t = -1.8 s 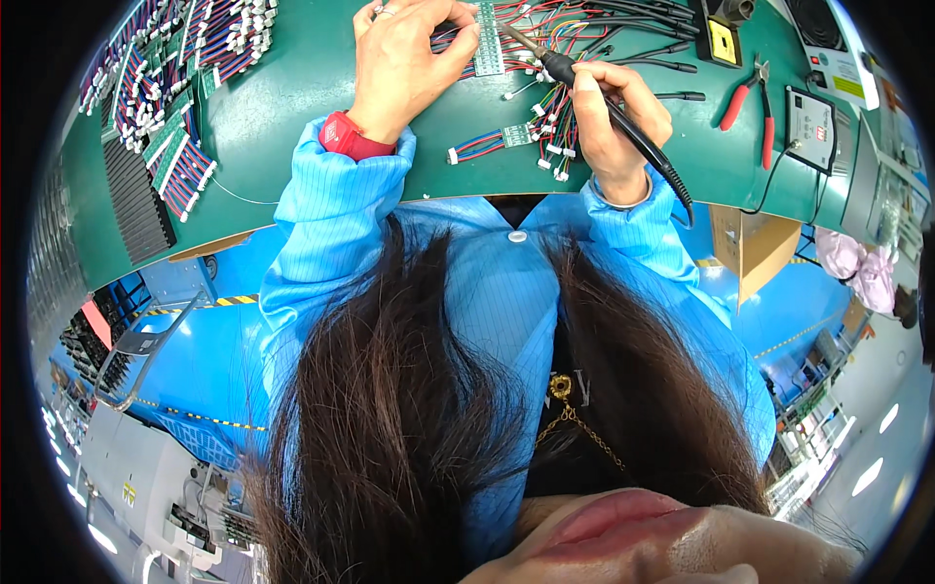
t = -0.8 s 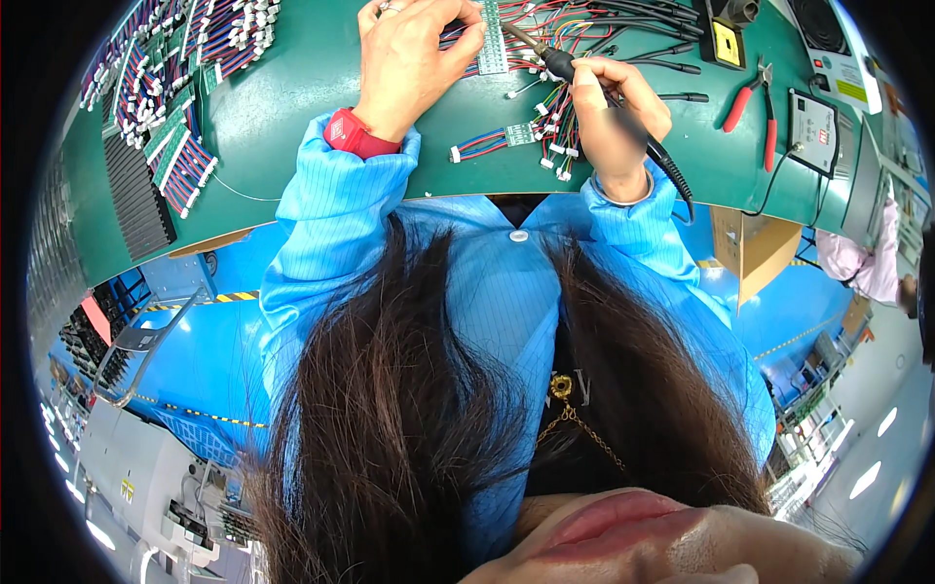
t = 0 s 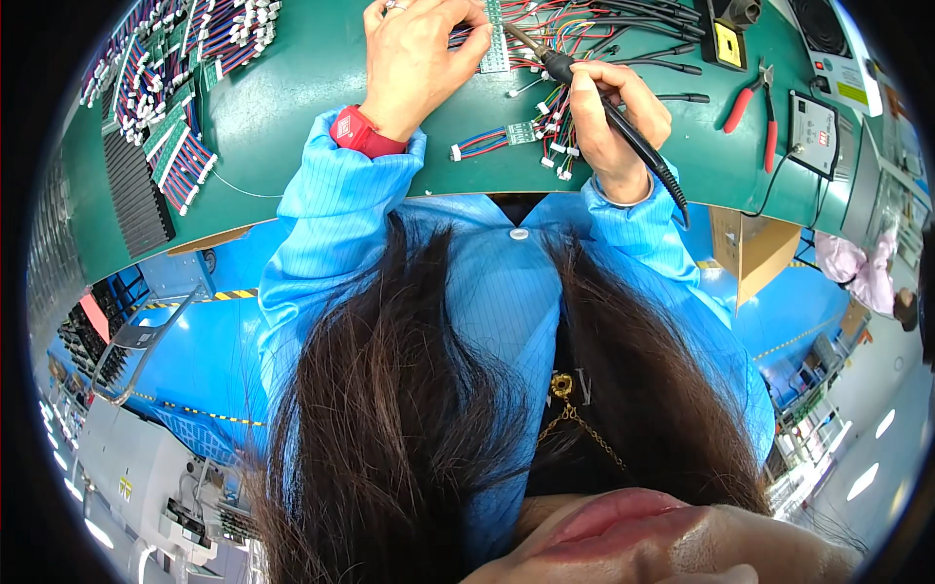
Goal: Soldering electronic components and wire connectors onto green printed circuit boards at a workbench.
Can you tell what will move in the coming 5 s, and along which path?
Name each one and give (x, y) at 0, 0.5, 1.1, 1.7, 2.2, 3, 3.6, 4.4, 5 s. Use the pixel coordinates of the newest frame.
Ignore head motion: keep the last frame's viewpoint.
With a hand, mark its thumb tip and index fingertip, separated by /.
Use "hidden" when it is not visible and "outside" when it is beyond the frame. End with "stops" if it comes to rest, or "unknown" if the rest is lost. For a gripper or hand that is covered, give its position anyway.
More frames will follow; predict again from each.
black soldering iron: (593, 91) (594, 92) (591, 89) (611, 88) (598, 112) (636, 74) (603, 76) stops
thin silver solder wire: (260, 196) (259, 194) (260, 195) (279, 199) (288, 212) (257, 198) stops
left hand: (481, 24)/(476, 25) (480, 26)/(475, 26) (482, 21)/(477, 22) (509, 80)/(506, 71) (542, 147)/(545, 131) (478, 31)/(472, 26) stops

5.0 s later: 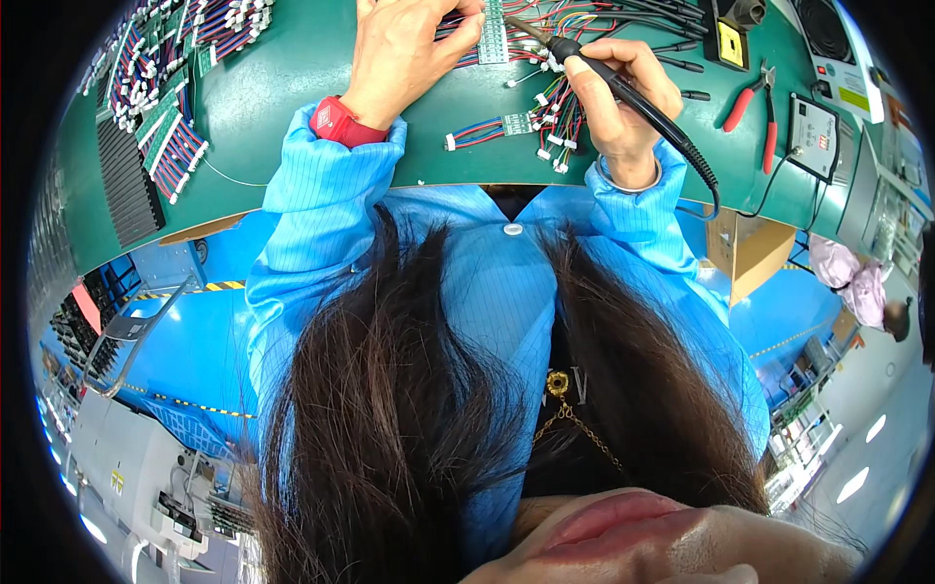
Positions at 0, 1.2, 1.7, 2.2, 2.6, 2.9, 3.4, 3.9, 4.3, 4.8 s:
black soldering iron: (599, 72) hidden hidden (593, 83) (591, 83) (590, 83) (589, 85) stops

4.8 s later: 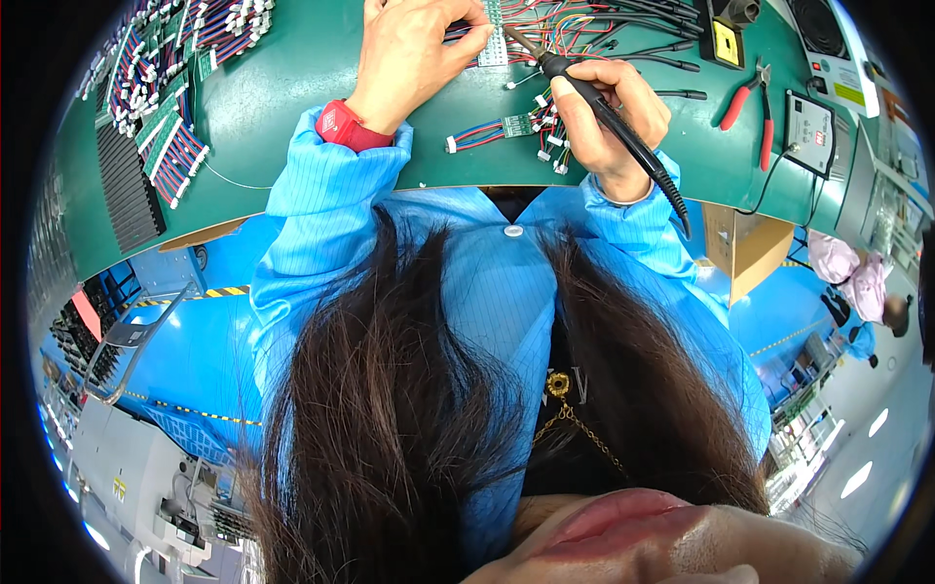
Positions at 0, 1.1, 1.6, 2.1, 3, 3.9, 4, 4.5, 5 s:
black soldering iron: (584, 91) (595, 88) (591, 87) (589, 88) (604, 113) (641, 96) (634, 96) (599, 87) (596, 86)
thin silver solder wire: (250, 187) (256, 192) (257, 189) (258, 190) (286, 215) (255, 196) stops
left hand: (486, 30)/(479, 27) (479, 26)/(471, 27) (477, 27)/(471, 28) (485, 23)/(477, 23) (509, 134)/(513, 129) (462, 43)/(460, 40) (459, 40)/(459, 38) (458, 31)/(455, 30) (465, 28)/(460, 27)
right hand: (559, 88)/(570, 73) (564, 80)/(579, 68) (562, 80)/(577, 67) (557, 79)/(574, 67) (561, 125)/(577, 112) (627, 91)/(631, 75) (614, 89)/(619, 74) (578, 74)/(583, 68) (572, 71)/(577, 63)

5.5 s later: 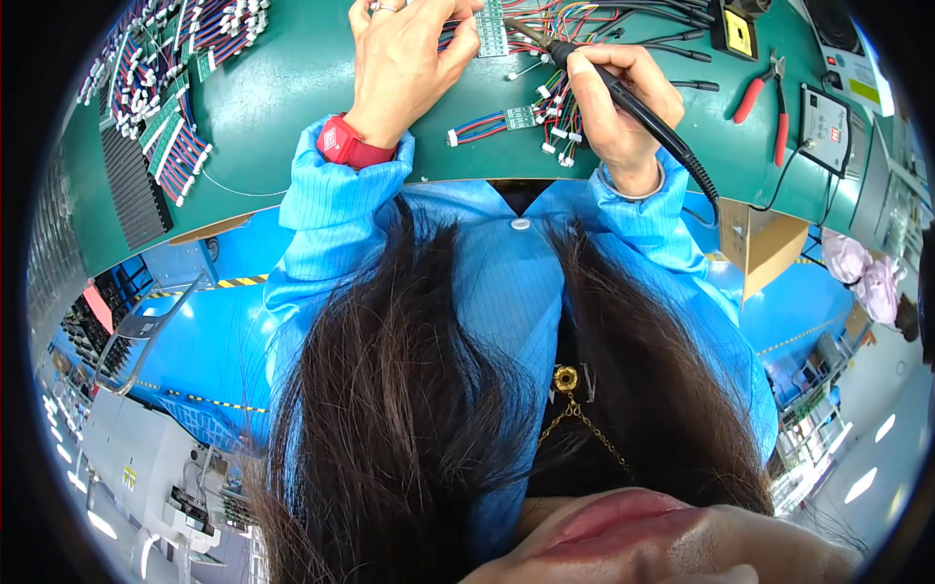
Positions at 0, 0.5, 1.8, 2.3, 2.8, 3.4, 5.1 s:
black soldering iron: (599, 77) (596, 81) (596, 85) (595, 84) (595, 83) (594, 84) (600, 97)
right hand: (573, 65)/(581, 57) (569, 69)/(577, 62) (572, 69)/(580, 61) (572, 69)/(580, 61) (570, 69)/(578, 61) (569, 69)/(577, 62) (575, 85)/(582, 76)

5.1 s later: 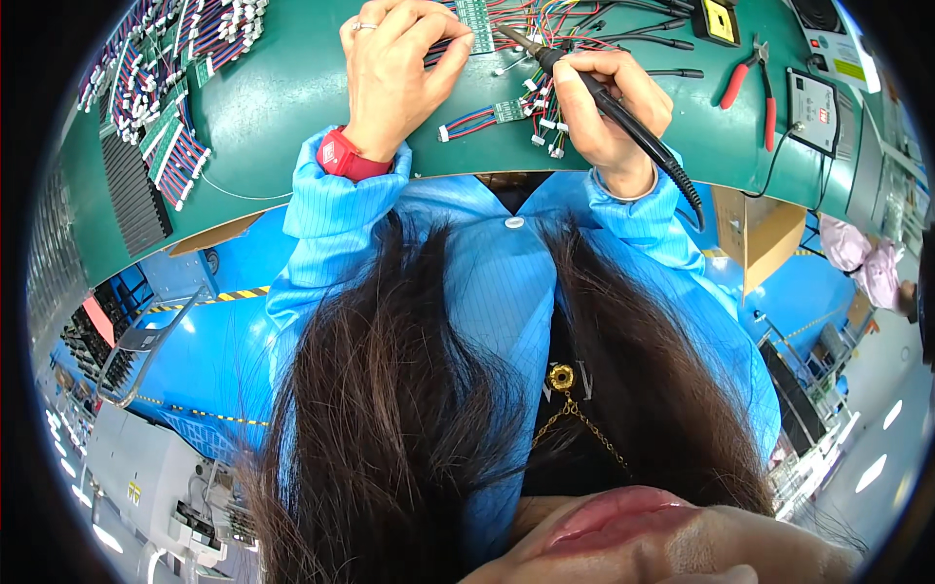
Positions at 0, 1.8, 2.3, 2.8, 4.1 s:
black soldering iron: (584, 85) (576, 80) (575, 79) (575, 78) (617, 88)
right hand: (559, 75)/(565, 66) (552, 70)/(558, 60) (550, 69)/(556, 59) (549, 70)/(556, 60) (605, 80)/(608, 70)

